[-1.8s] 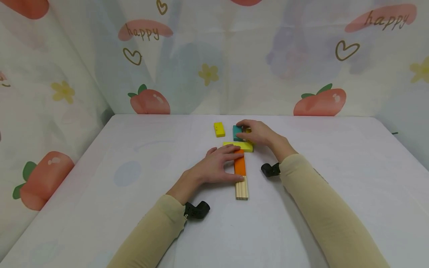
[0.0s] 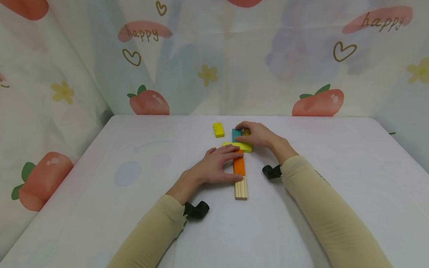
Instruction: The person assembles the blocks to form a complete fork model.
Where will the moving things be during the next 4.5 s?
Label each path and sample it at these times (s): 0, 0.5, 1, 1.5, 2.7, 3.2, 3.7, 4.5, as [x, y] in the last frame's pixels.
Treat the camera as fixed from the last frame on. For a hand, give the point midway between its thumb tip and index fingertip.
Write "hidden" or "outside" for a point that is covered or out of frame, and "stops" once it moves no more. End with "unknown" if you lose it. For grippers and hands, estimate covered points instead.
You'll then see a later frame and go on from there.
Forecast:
right hand: [243, 134] [243, 134] [243, 134] [247, 132] [253, 138] [248, 145] [245, 148] unknown

